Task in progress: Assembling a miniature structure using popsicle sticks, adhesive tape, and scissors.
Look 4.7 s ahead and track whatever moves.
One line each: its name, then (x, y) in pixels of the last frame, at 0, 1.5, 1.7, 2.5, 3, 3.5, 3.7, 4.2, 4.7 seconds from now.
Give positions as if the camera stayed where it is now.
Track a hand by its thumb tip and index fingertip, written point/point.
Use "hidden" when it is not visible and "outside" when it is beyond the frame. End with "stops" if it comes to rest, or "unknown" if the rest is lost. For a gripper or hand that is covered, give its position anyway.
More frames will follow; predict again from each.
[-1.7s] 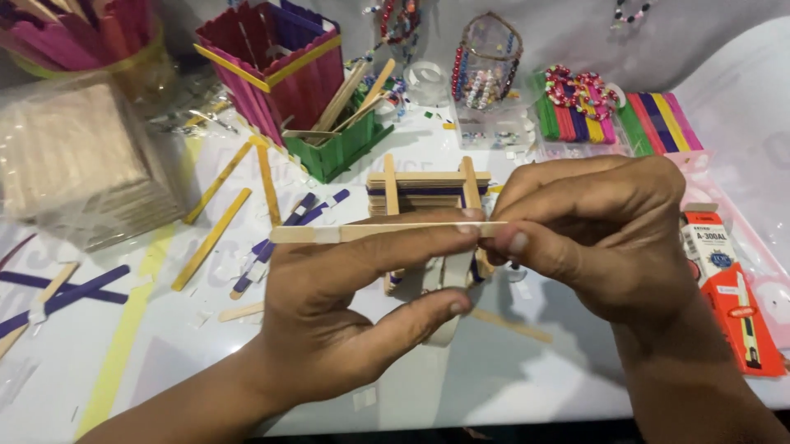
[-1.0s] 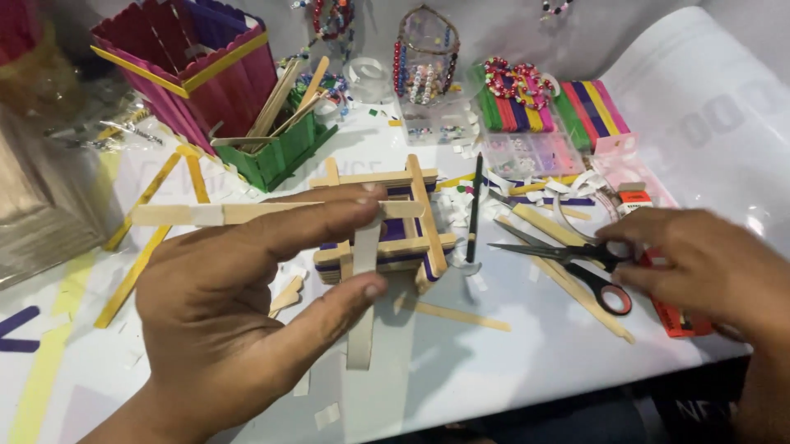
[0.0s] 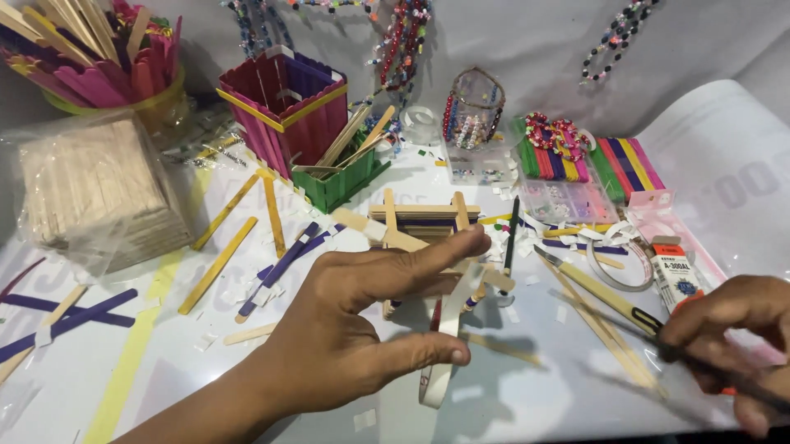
plain wooden popsicle stick with tape: (420, 248) (416, 255) (419, 258) (424, 274) (433, 281) (435, 276) (436, 280) (439, 282) (446, 287)
roll of white adhesive tape: (442, 345) (428, 356) (428, 355) (441, 365) (445, 369) (444, 367) (446, 370) (453, 381) (455, 386)
black-handled scissors: (685, 355) (592, 360) (589, 357) (576, 353) (571, 363) (564, 362) (564, 365) (556, 374) (546, 383)
left hand: (468, 355)/(472, 237) (458, 319)/(466, 238) (462, 322)/(470, 245) (467, 336)/(486, 264) (471, 344)/(495, 270) (472, 349)/(487, 262) (474, 349)/(490, 264) (477, 358)/(494, 265) (478, 360)/(499, 274)
right hand: (741, 417)/(664, 359) (648, 438)/(589, 368) (644, 434)/(582, 363) (619, 428)/(574, 361) (633, 439)/(568, 370) (608, 438)/(561, 367) (602, 439)/(565, 367) (612, 442)/(550, 384) outside/(538, 391)

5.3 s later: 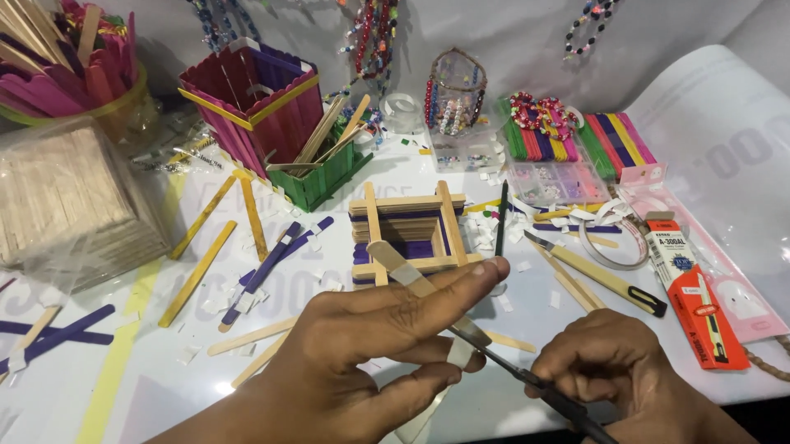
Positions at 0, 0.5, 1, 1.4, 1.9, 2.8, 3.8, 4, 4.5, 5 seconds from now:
plain wooden popsicle stick with tape: (427, 292) (428, 298) (428, 297) (434, 303) (417, 278) (409, 289) (434, 273) (440, 278) (463, 280) (462, 277)
roll of white adhesive tape: (426, 407) (435, 405) (434, 414) (439, 413) (439, 394) (430, 402) (472, 346) (475, 352) (484, 331) (489, 317)
black-handled scissors: (535, 381) (536, 386) (525, 394) (527, 404) (612, 416) (554, 246) (596, 200) (606, 202) (630, 205) (625, 205)
left hand: (461, 372)/(487, 279) (462, 379)/(480, 273) (466, 384)/(482, 278) (466, 393)/(485, 281) (461, 376)/(468, 245) (458, 379)/(467, 256) (438, 334)/(409, 185) (423, 333)/(407, 191) (413, 322)/(396, 182) (413, 315)/(386, 172)
right hand: (563, 435)/(532, 392) (550, 426)/(536, 393) (543, 442)/(521, 408) (564, 428)/(530, 421) (611, 434)/(602, 440) (491, 334)/(504, 287) (516, 287)/(524, 251) (518, 292)/(530, 256) (533, 296)/(540, 257) (535, 297)/(539, 258)

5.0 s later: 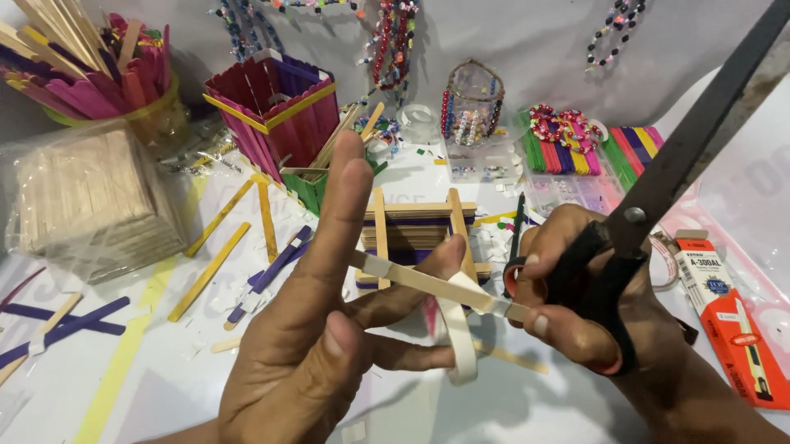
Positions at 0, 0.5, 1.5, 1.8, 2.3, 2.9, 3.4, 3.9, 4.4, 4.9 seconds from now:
plain wooden popsicle stick with tape: (441, 287) (436, 322) (412, 303) (403, 297) (361, 289) (355, 297) (346, 303) (362, 306) (385, 303) (391, 309)
roll of white adhesive tape: (453, 331) (455, 371) (451, 344) (440, 343) (353, 354) (328, 354) (319, 349) (347, 357) (367, 345) (375, 339)
black-handled scissors: (632, 217) (646, 211) (509, 248) (515, 239) (652, 334) (550, 297) (543, 298) (516, 300) (503, 303) (491, 306)
left hand: (352, 320)/(358, 169) (327, 281)/(318, 140) (434, 311)/(403, 337) (421, 303)/(406, 328) (365, 293)/(393, 304) (330, 294)/(377, 307) (327, 306)/(363, 322) (329, 320)/(391, 298) (322, 307)/(361, 325) (328, 320)/(405, 316)
right hand: (530, 315)/(537, 273) (537, 321)/(542, 276) (481, 311)/(481, 260) (476, 304)/(480, 256) (705, 374)/(632, 314) (614, 373)/(556, 303) (604, 375)/(541, 297) (566, 373)/(515, 291) (554, 371)/(511, 291) (563, 373)/(514, 301)

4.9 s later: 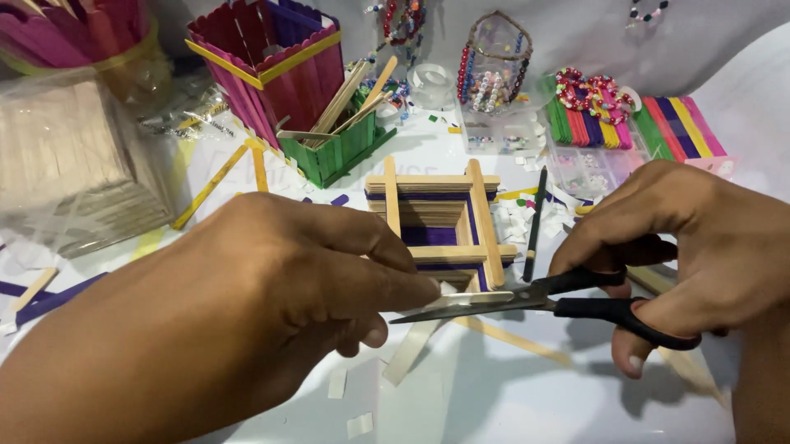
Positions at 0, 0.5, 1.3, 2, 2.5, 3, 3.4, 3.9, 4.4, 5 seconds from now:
plain wooden popsicle stick with tape: (432, 302) (433, 311) (437, 249) (490, 417) (501, 438) (549, 400) (545, 322) (533, 287) (536, 292) (522, 301)
roll of white adhesive tape: (416, 339) (418, 352) (447, 375) (473, 388) (503, 440) outside stops
black-handled scissors: (531, 295) (534, 306) (587, 336) (616, 326) (625, 318) (630, 198) (572, 214) (617, 220) stops
left hand: (356, 312)/(451, 312) (344, 316)/(439, 319) (386, 285)/(473, 247) (413, 383)/(463, 404) (484, 435)/outside (487, 389)/(520, 397) (526, 347)/(530, 331) (524, 323)/(525, 312) (526, 322)/(521, 316) (527, 320)/(520, 343)
right hand: (617, 374)/(558, 290) (617, 387)/(569, 303) (690, 393)/(602, 309) (722, 386)/(614, 300) (734, 385)/(621, 291) (639, 250)/(660, 212) (617, 259)/(612, 221) (662, 233)/(584, 171) (576, 260)/(541, 242) (624, 254)/(573, 241)

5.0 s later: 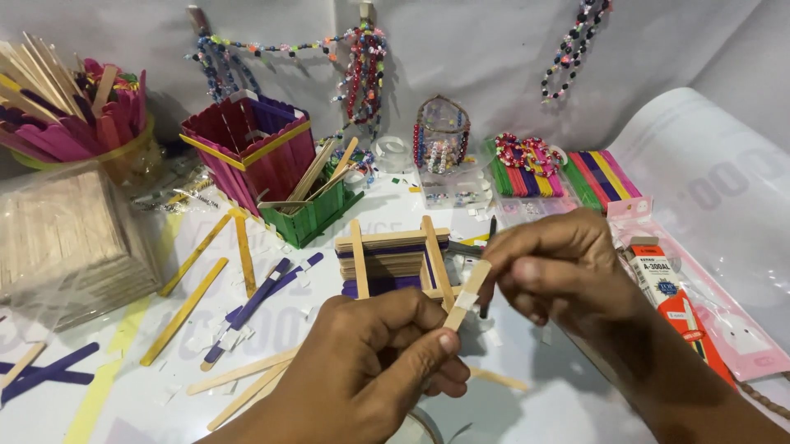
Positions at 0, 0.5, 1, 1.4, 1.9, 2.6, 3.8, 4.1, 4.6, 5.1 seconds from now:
plain wooden popsicle stick with tape: (451, 323) (466, 392) (464, 396) (463, 409) (455, 360) (460, 354) (430, 290) (415, 299) (442, 354) (444, 337)
left hand: (454, 338)/(453, 359) (470, 402)/(449, 437) (467, 360)/(480, 376) (477, 382)/(481, 389) (459, 377)/(463, 377) (472, 368)/(480, 382) (459, 338)/(448, 334) (441, 320)/(438, 292) (461, 347)/(462, 351) (455, 334)/(454, 346)
right hand: (515, 278)/(484, 271) (540, 340)/(503, 332) (483, 343)/(473, 339) (479, 361)/(475, 355) (460, 346)/(457, 336) (466, 348)/(460, 330) (477, 315)/(440, 274) (464, 306)/(458, 291) (476, 321)/(463, 274) (475, 339)/(454, 287)

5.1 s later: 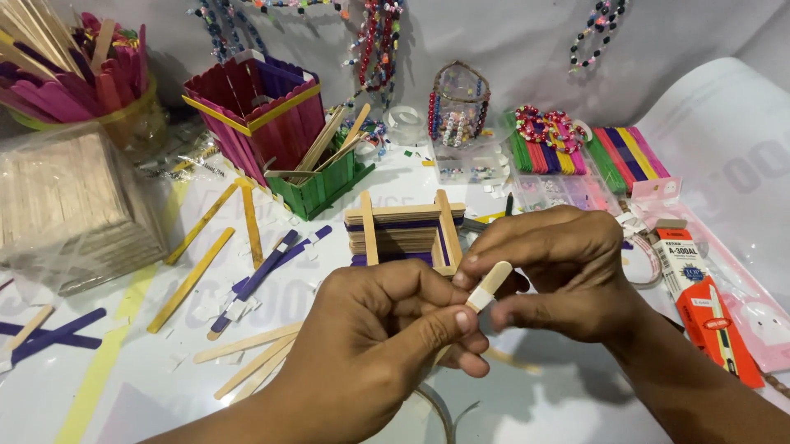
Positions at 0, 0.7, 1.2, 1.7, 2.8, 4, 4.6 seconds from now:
plain wooden popsicle stick with tape: (460, 321) (474, 345) (478, 352) (446, 356) (475, 336) (473, 324) (453, 319)
left hand: (472, 318)/(470, 331) (482, 340)/(478, 361) (490, 338)/(483, 331) (474, 340)/(474, 337) (470, 343)/(481, 344) (462, 329)/(470, 335) (472, 330)/(477, 323)
right hand: (494, 324)/(472, 268) (500, 345)/(479, 305) (508, 311)/(498, 301) (488, 332)/(485, 313) (476, 332)/(481, 318) (482, 324)/(473, 297) (494, 290)/(489, 272)

